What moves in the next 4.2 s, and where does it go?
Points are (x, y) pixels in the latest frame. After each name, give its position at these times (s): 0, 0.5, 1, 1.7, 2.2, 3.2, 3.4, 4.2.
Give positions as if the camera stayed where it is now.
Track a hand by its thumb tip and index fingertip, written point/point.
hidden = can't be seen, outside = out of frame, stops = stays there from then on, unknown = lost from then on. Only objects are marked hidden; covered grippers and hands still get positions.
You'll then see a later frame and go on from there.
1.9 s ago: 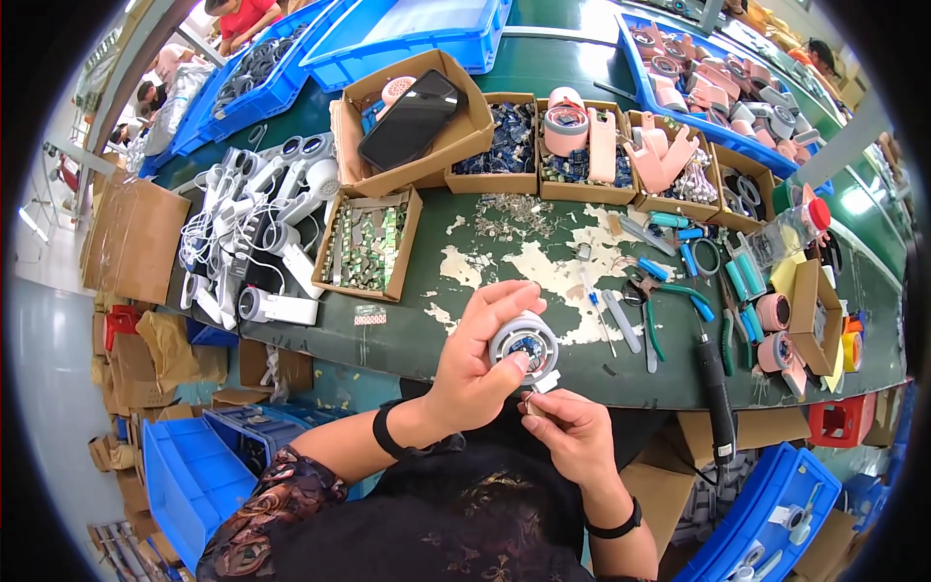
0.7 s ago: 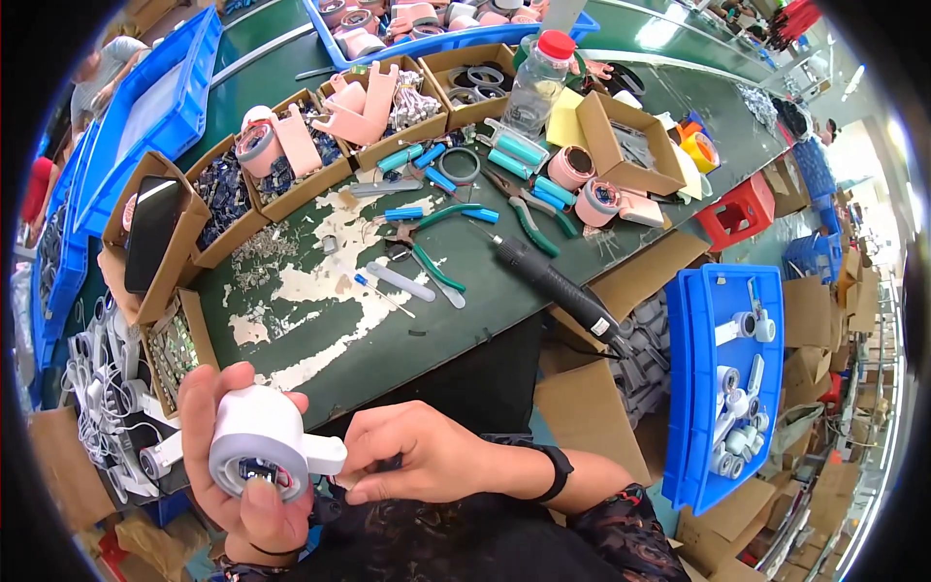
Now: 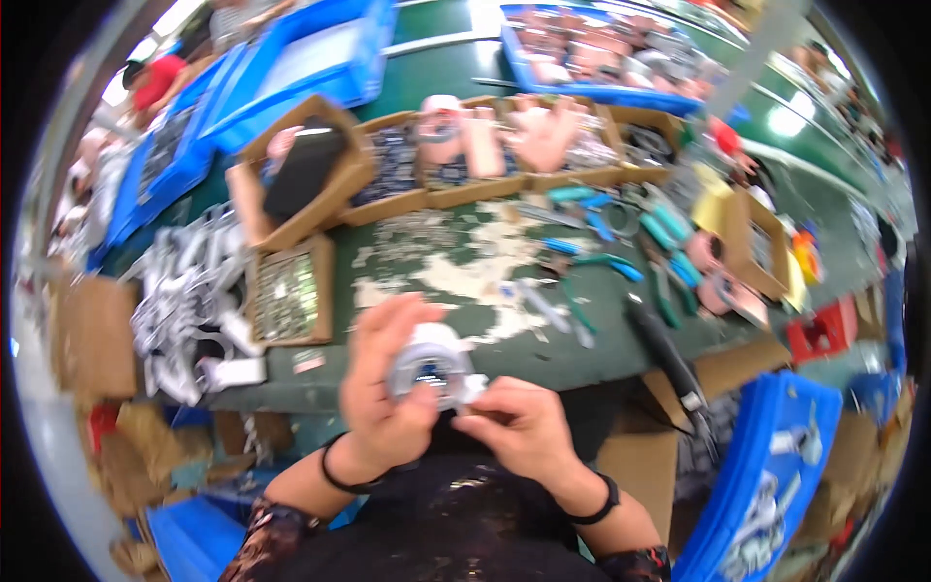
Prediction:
white fan head with exposed circuit board: (432, 370) (440, 365) (436, 366) (438, 368) (447, 381) (418, 372) (410, 373) (458, 367)
black electric screwdriver: (666, 356) (666, 356) (666, 356) (666, 356) (666, 356) (666, 356) (666, 356) (756, 406)
left hand: (429, 385)/(417, 310) (424, 377)/(422, 305) (420, 380)/(420, 307) (424, 382)/(427, 312) (438, 393)/(436, 327) (415, 382)/(414, 326) (406, 375)/(410, 329) (452, 375)/(464, 326)
right hand: (460, 421)/(464, 406) (459, 422)/(462, 405) (457, 427)/(458, 408) (459, 429)/(460, 412) (457, 438)/(462, 423) (495, 436)/(503, 415) (658, 400)/(643, 400) (814, 449)/(805, 365)

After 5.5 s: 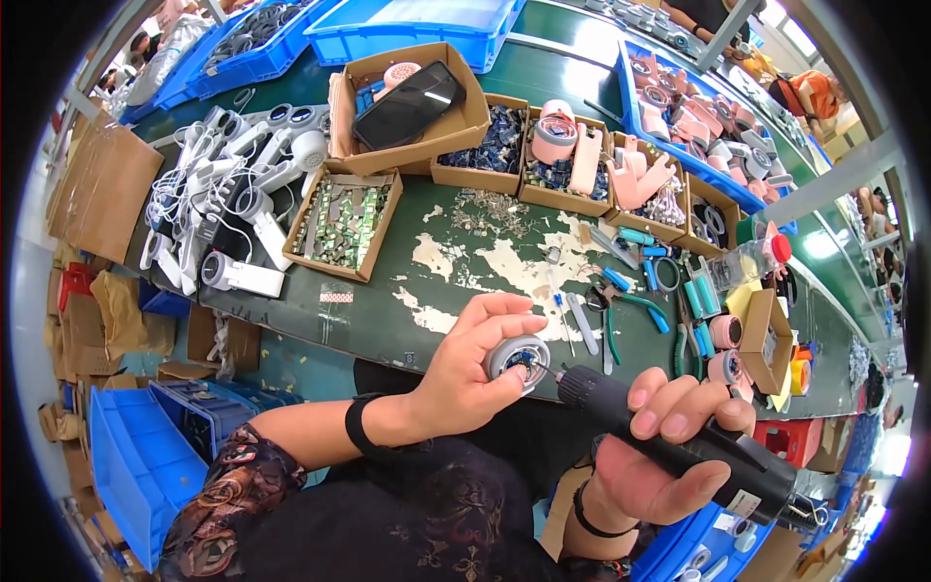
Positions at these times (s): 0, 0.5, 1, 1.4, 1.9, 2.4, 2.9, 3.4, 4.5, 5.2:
white fan head with exposed circuit board: hidden (523, 368) (495, 360) (505, 194) (553, 79) (564, 68) (539, 20) hidden hidden hidden
black electric screwdriver: (676, 441) (669, 454) (732, 461) (676, 415) (683, 374) (674, 356) (662, 366) (666, 360) (664, 372) (664, 372)
small cardboard box of grey strips: (767, 342) (767, 342) (767, 342) (767, 342) (767, 342) (767, 342) (767, 342) (767, 342) (766, 346) (781, 324)
right hand: (722, 489)/(738, 392) (697, 518)/(714, 437) (777, 531)/(801, 434) (706, 430)/(693, 399) (693, 409)/(678, 392) (696, 415)/(673, 388) (677, 426)/(657, 406) (678, 418)/(665, 400) (769, 383)/(771, 374) (770, 354)/(773, 357)

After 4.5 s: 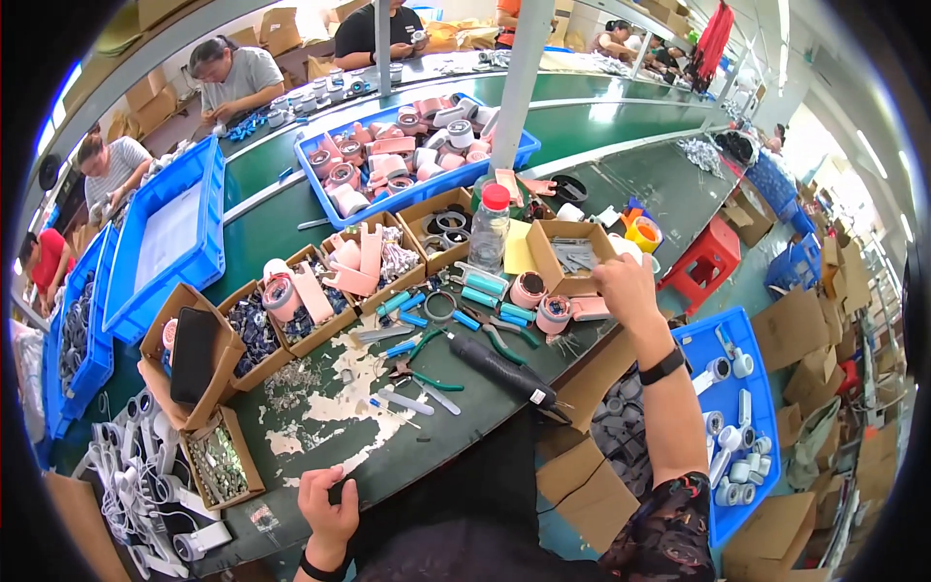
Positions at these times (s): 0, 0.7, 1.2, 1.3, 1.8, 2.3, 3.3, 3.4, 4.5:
small cardboard box of grey strips: (573, 256) (575, 224) stops
pink handheld fan: (529, 290) (529, 290) (529, 290) (529, 290) (543, 283) (542, 281) (399, 431) (398, 431) (381, 455)
left hand: (348, 482)/(338, 473) (344, 480)/(338, 473) (344, 479)/(338, 472) (343, 478)/(337, 472) (341, 477)/(338, 472) (340, 475)/(337, 470) (399, 446)/(342, 386) (398, 447)/(341, 388) (388, 446)/(341, 401)
right hand: (605, 276)/(600, 268) (587, 254)/(594, 251) (560, 288)/(596, 275) (559, 289)/(593, 274) (556, 296)/(580, 266) (559, 287)/(570, 275) (424, 439)/(417, 426) (423, 440)/(416, 427) (404, 463)/(407, 458)

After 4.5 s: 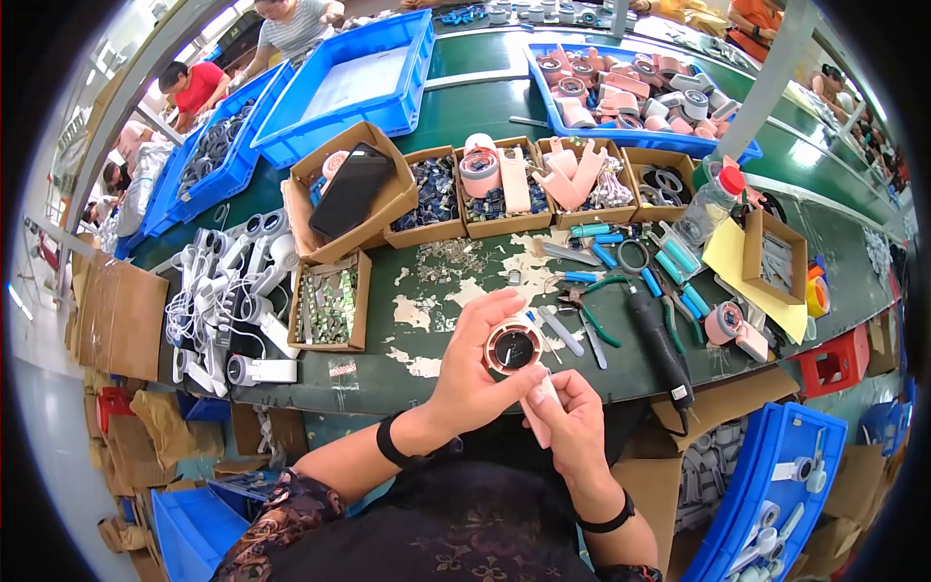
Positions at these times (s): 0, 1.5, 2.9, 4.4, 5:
pink handheld fan: (528, 372) (520, 388) (513, 379) (503, 368) (515, 379)
left hand: (534, 366)/(513, 299) (534, 374)/(520, 332) (511, 356)/(510, 317) (484, 331)/(486, 298) (515, 383)/(503, 309)
right hand: (532, 391)/(535, 387) (522, 398)/(526, 400) (511, 409)/(519, 400) (509, 429)/(528, 381) (511, 433)/(533, 384)

